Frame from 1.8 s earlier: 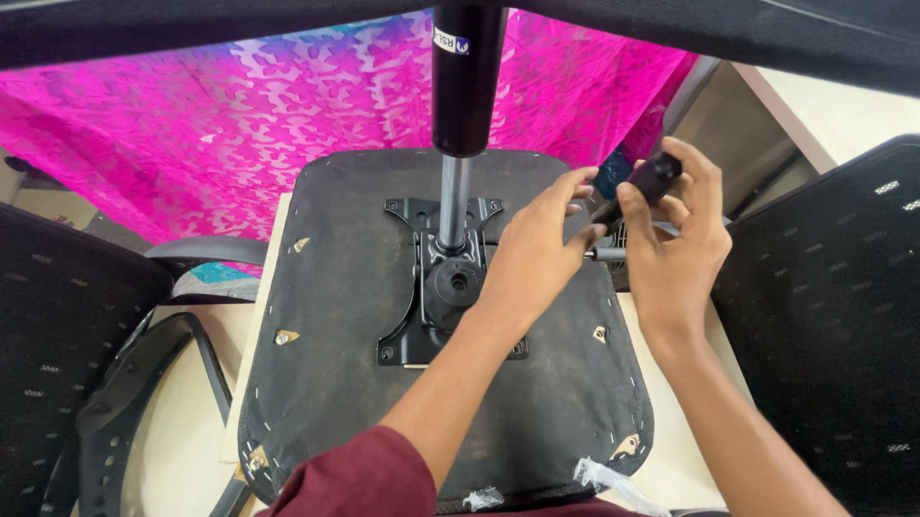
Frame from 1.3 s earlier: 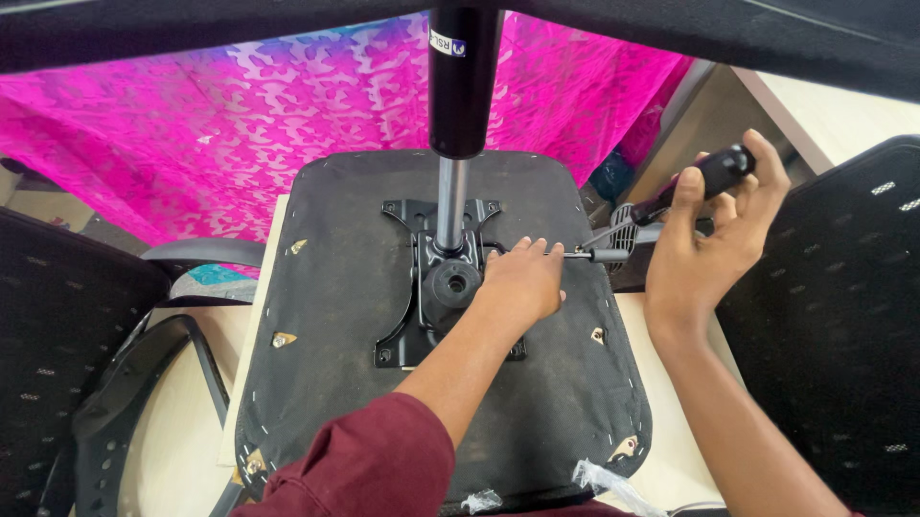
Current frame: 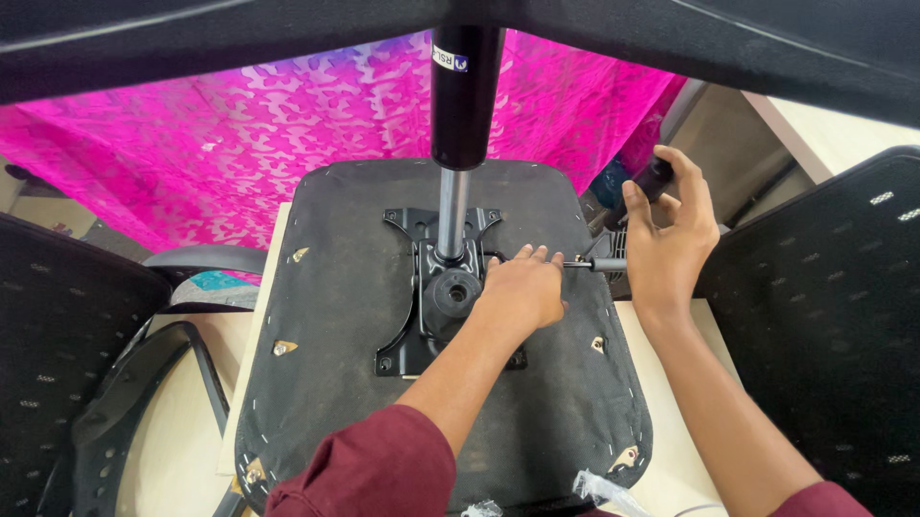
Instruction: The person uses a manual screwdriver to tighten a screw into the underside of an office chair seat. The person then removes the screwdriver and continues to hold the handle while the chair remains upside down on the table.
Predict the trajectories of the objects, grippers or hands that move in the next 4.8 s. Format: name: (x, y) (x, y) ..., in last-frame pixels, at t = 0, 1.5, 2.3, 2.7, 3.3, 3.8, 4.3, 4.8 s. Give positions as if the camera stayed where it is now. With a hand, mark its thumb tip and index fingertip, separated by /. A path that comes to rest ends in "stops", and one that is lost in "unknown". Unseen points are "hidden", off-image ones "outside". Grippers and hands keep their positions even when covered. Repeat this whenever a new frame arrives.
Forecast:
left hand: (563, 308)/(557, 254) (564, 308)/(557, 253) (627, 211)/(629, 160) (638, 211)/(648, 156) (643, 203)/(647, 165) (639, 206)/(638, 170) stops
right hand: (627, 184)/(660, 144) (619, 170)/(639, 134) (643, 181)/(644, 153) (650, 185)/(661, 150) (654, 177)/(668, 139) (645, 174)/(664, 140) (642, 179)/(666, 144) (635, 192)/(658, 156)

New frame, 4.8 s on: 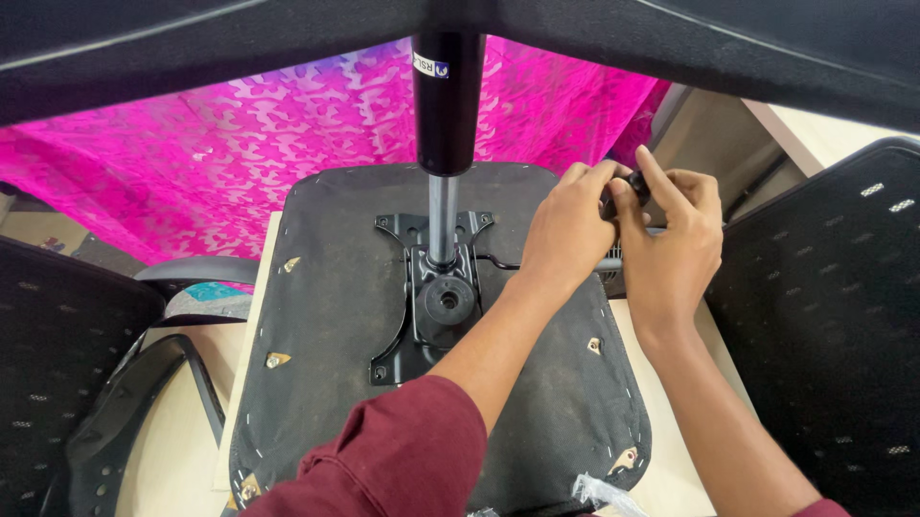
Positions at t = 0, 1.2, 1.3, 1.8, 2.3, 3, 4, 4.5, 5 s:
right hand: (622, 193)/(644, 156) (639, 179)/(652, 139) (637, 179)/(648, 140) (626, 182)/(644, 144) (615, 194)/(633, 156) (640, 182)/(654, 141) (630, 179)/(645, 147) (630, 183)/(646, 150) (619, 188)/(638, 155)

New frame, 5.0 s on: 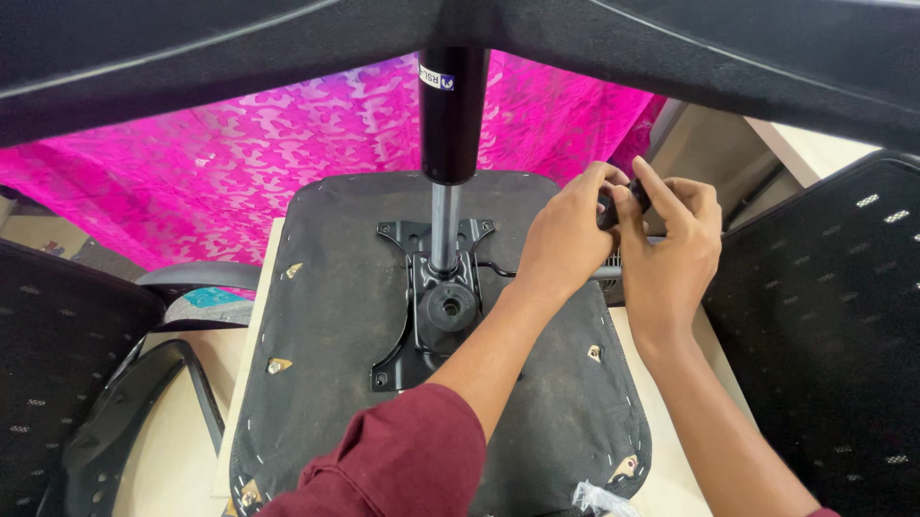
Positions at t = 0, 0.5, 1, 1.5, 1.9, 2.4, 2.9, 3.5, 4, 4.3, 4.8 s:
right hand: (621, 198)/(640, 166) (620, 202)/(635, 169) (619, 201)/(639, 166) (622, 199)/(648, 160) (623, 200)/(643, 163) (630, 198)/(651, 158) (634, 192)/(651, 149) (638, 192)/(645, 154) (640, 191)/(651, 147) (619, 193)/(646, 155) (626, 194)/(648, 153)

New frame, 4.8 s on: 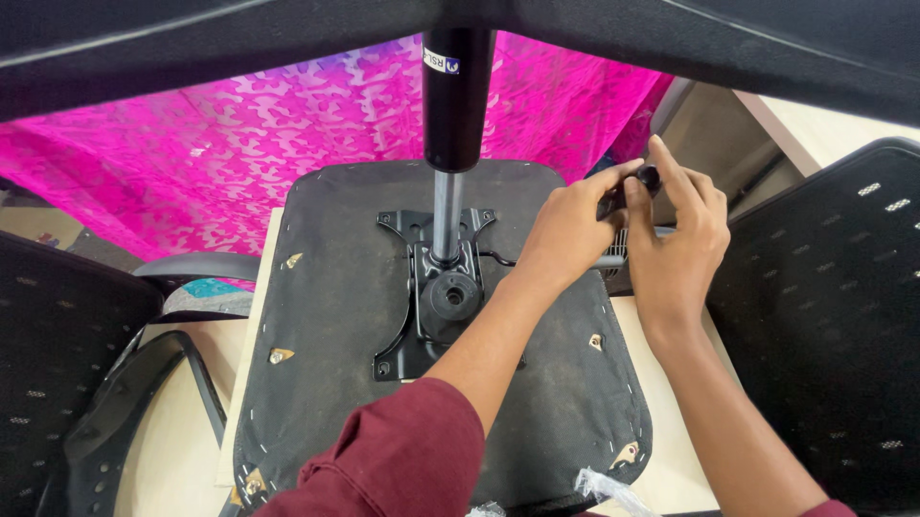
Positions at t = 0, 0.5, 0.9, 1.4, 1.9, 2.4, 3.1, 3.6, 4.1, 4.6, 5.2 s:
right hand: (630, 183)/(654, 140) (646, 185)/(655, 141) (634, 179)/(647, 139) (640, 180)/(655, 140) (644, 180)/(660, 133) (642, 182)/(648, 135) (624, 189)/(641, 152) (620, 191)/(643, 153) (628, 187)/(642, 154) (629, 183)/(650, 145) (644, 181)/(667, 129)

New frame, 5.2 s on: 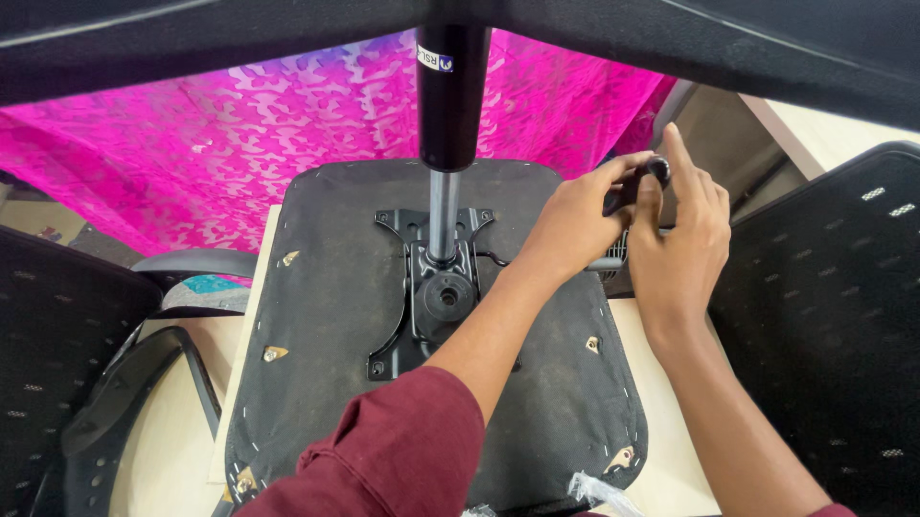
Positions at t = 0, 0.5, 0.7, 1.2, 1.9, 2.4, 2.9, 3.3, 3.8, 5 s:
left hand: (636, 206)/(645, 153) (637, 207)/(639, 159) (627, 205)/(619, 169) (628, 207)/(632, 168) (637, 207)/(640, 155) (632, 209)/(633, 160) (628, 206)/(636, 158) (635, 204)/(640, 154) (635, 199)/(633, 156) (628, 208)/(625, 159)
right hand: (644, 182)/(668, 128) (648, 176)/(658, 130) (625, 182)/(643, 146) (631, 180)/(654, 143) (652, 179)/(661, 133) (646, 174)/(653, 130) (644, 181)/(656, 134) (656, 178)/(666, 130) (644, 167)/(655, 120) (626, 178)/(648, 132)

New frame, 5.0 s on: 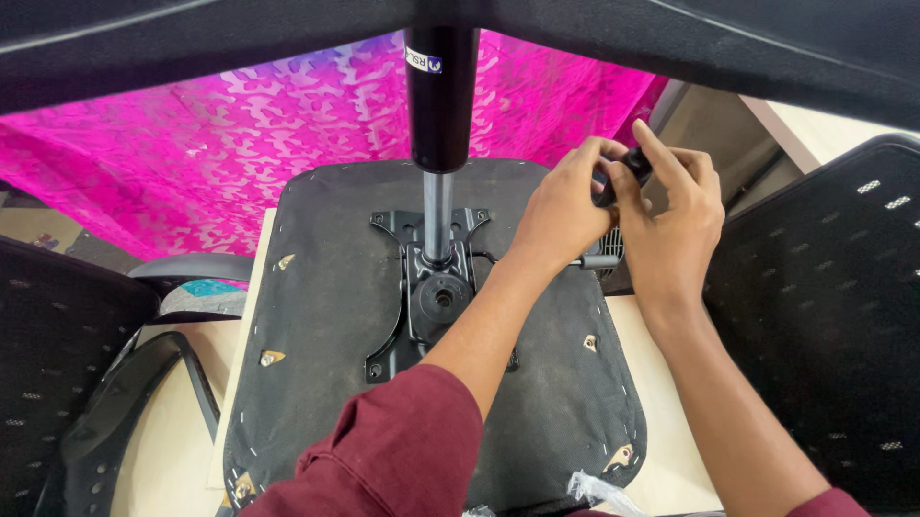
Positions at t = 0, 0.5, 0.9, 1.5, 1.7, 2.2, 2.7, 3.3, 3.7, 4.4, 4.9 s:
left hand: (623, 204)/(619, 154) (630, 200)/(630, 149) (633, 201)/(631, 149) (639, 192)/(638, 150) (632, 195)/(617, 159) (631, 200)/(626, 148) (628, 195)/(636, 140) (631, 188)/(629, 145) (628, 193)/(631, 146) (623, 210)/(626, 157) (632, 197)/(636, 141)
right hand: (620, 173)/(641, 127) (632, 168)/(655, 122) (631, 170)/(656, 123) (647, 163)/(655, 115) (629, 174)/(647, 134) (624, 167)/(645, 128) (628, 167)/(654, 117) (637, 166)/(653, 113) (635, 165)/(642, 119) (622, 174)/(639, 132) (629, 166)/(659, 110)

